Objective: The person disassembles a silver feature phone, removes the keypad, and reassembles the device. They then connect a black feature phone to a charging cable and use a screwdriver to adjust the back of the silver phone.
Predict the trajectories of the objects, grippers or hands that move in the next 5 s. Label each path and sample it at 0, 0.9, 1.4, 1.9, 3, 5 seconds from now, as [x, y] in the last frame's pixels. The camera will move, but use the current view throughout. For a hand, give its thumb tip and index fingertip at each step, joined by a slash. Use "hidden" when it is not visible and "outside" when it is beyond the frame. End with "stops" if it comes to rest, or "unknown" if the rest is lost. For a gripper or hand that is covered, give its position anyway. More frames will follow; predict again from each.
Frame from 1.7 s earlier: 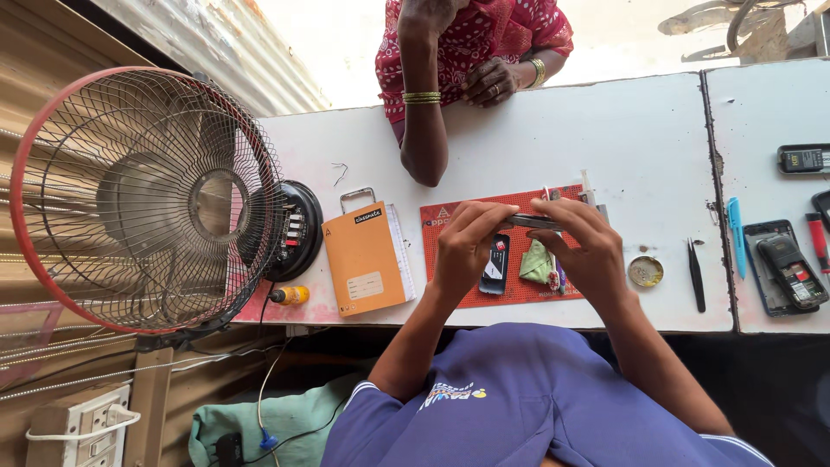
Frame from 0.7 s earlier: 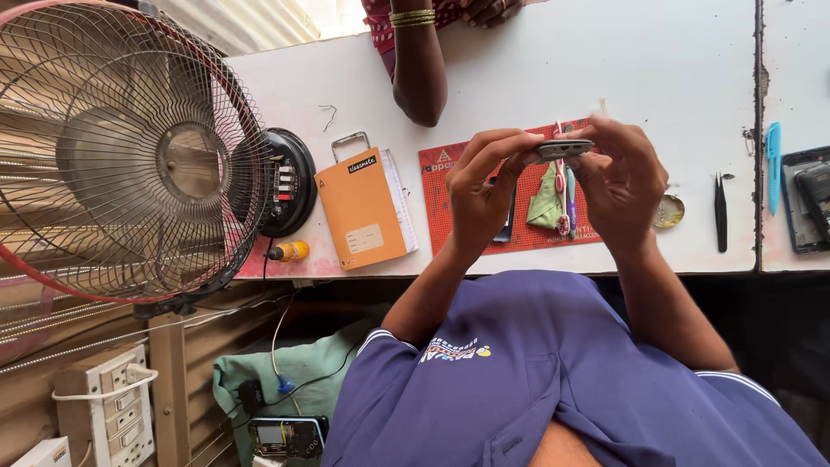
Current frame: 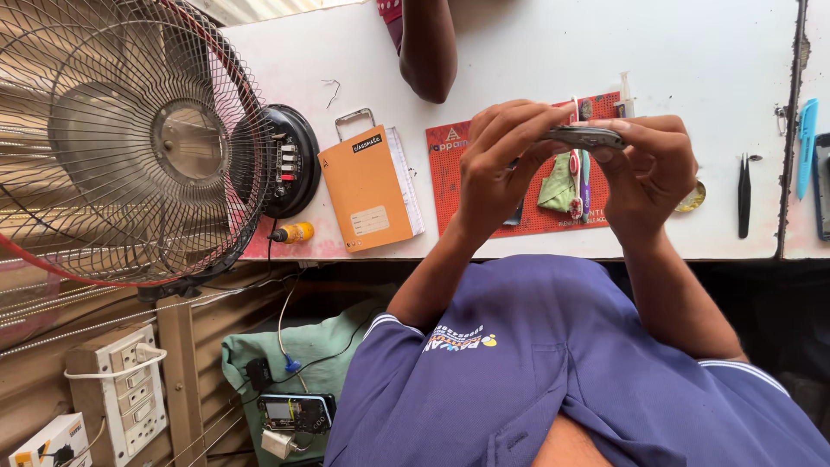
black feature phone with silver back: [585, 136] [518, 154] [468, 186] [443, 251] [470, 233] [500, 214]
black phone battery: [510, 189] [510, 189] [510, 189] [510, 189] [474, 244] hidden
left hand: [561, 148]/[563, 118] [510, 153]/[495, 124] [466, 186]/[457, 157] [419, 247]/[428, 221] [424, 233]/[447, 196] unknown
right hand: [597, 138]/[624, 116] [540, 174]/[544, 140] [495, 213]/[499, 183] [502, 204]/[493, 194] [492, 213]/[483, 210] [509, 223]/[498, 207]

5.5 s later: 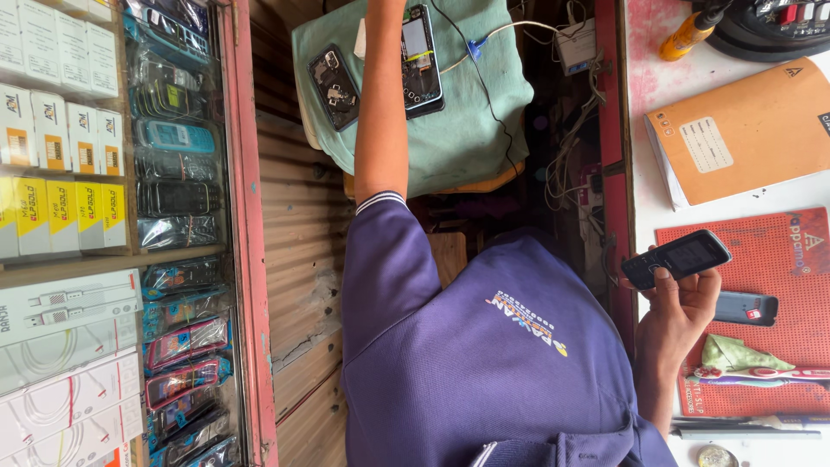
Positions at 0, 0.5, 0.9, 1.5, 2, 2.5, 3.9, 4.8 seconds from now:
black feature phone with silver back: [674, 258] [672, 261] [672, 286] [638, 290] [753, 270] outside outside outside
black charging cable: [493, 110] [493, 110] [517, 139] [560, 176] [585, 147] [636, 110] [580, 114] [564, 148]
right hand: [662, 269]/[682, 259] [661, 272]/[683, 258] [658, 295]/[676, 285] [650, 300]/[648, 273] [755, 281]/[764, 258] outside outside [811, 332]/[822, 327]

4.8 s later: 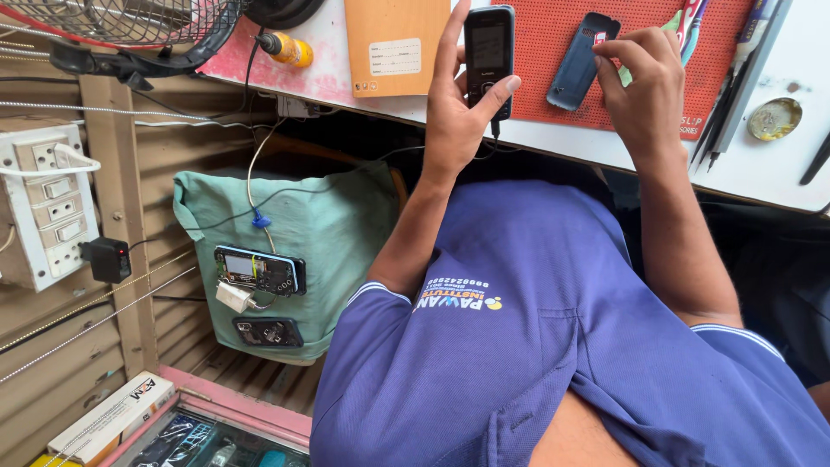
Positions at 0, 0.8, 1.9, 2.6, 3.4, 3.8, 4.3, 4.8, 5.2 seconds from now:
black feature phone with silver back: [489, 62] [541, 39] [575, 46] [586, 41] [592, 31] [600, 23] [592, 21] [591, 21] [584, 23]
gray pen-style screwdriver: [752, 75] [752, 75] [752, 75] [744, 94] [779, 118] [789, 110] [770, 113] [760, 111] [792, 76]
left hand: [524, 67]/outside [571, 56]/outside [596, 68]/outside [614, 58]/outside [627, 42]/outside [630, 40]/outside [629, 33]/outside [631, 28]/outside [626, 26]/outside
right hand: [607, 62]/[604, 54] [782, 110]/[785, 93] [745, 130]/[771, 107] [754, 118]/[772, 94] [803, 110]/[800, 94] [796, 101]/[808, 68] [792, 96]/[799, 72] [773, 101]/[791, 75] [765, 111]/[811, 77]

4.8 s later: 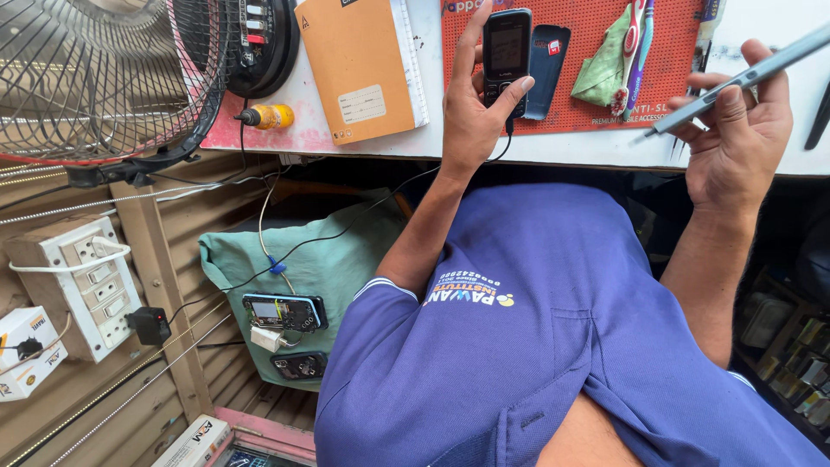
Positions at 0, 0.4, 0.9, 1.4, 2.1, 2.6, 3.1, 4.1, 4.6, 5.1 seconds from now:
black feature phone with silver back: [507, 62] [502, 65] [489, 63] [374, 142] [338, 181] [345, 182] [350, 180] [352, 168] [351, 170] [348, 175]
black charging cable: [370, 210] [370, 210] [370, 210] [371, 206] [334, 242] [330, 244] [327, 249] [317, 252] [314, 256] [311, 262]
gray pen-style screwdriver: [746, 80] [773, 39] [740, 55] stops
left hand: [549, 59]/outside [543, 58]/outside [516, 69]/outside [408, 144]/[296, 91] [384, 193]/[285, 177] [387, 195]/[294, 181] [387, 192]/[297, 175] [390, 169]/[295, 160] [389, 170]/[291, 161] [385, 171]/[286, 163]
right hand: [729, 85]/[747, 54] [731, 92]/[768, 52] [671, 97]/[687, 63] [465, 157]/[460, 160] [422, 185]/[425, 192] [424, 192]/[425, 197] [427, 193]/[426, 197] [427, 166]/[429, 159] stops

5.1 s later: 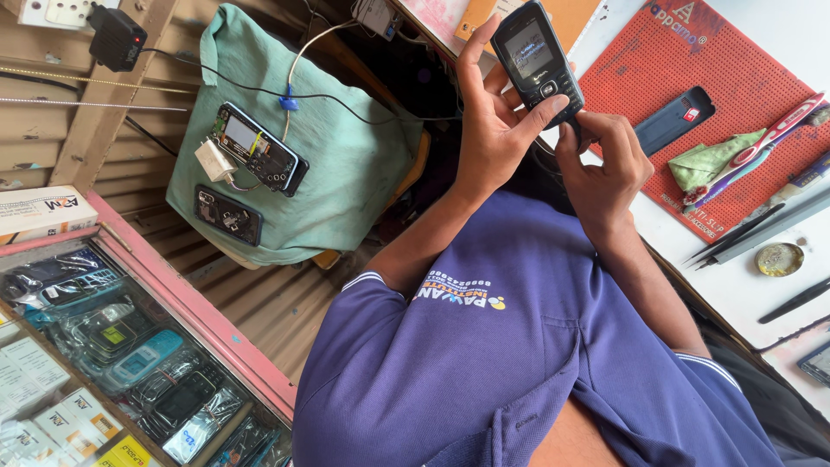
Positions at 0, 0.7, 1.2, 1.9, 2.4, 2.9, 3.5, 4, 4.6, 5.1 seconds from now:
left hand: [569, 90]/[498, 1] [566, 89]/[492, 2] [568, 92]/[501, 3] [572, 98]/[504, 1] [572, 99]/outside [568, 97]/outside stops
right hand: [567, 124]/[580, 117] [563, 126]/[574, 118] [564, 128]/[575, 123] [570, 138]/[584, 129] [582, 155]/[579, 157] [580, 155]/[578, 156] stops

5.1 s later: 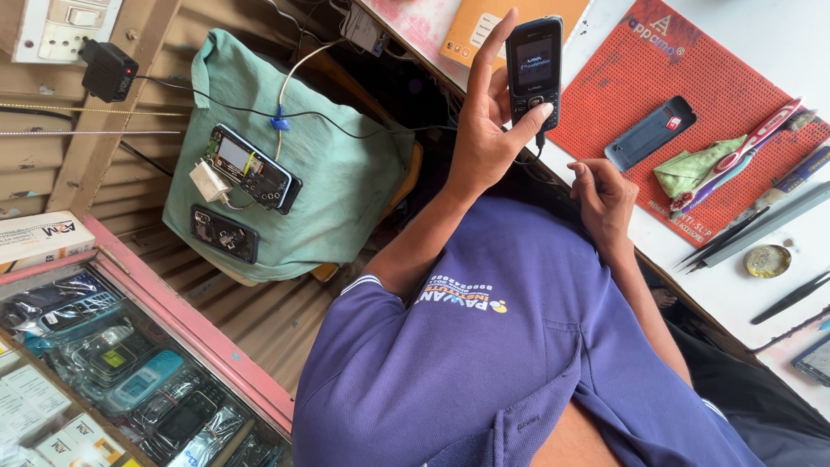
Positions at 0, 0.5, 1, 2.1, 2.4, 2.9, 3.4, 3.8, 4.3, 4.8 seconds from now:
black feature phone with silver back: [534, 74] [535, 74] [536, 72] [536, 73] [537, 74] [538, 74] [538, 73] [537, 76] [551, 84] [547, 82]
left hand: [563, 97]/outside [564, 97]/outside [565, 96]/outside [564, 97]/outside [564, 96]/outside [563, 99]/outside [564, 99]/outside [561, 101]/[514, 4] [568, 109]/[529, 22] [565, 110]/[527, 20]

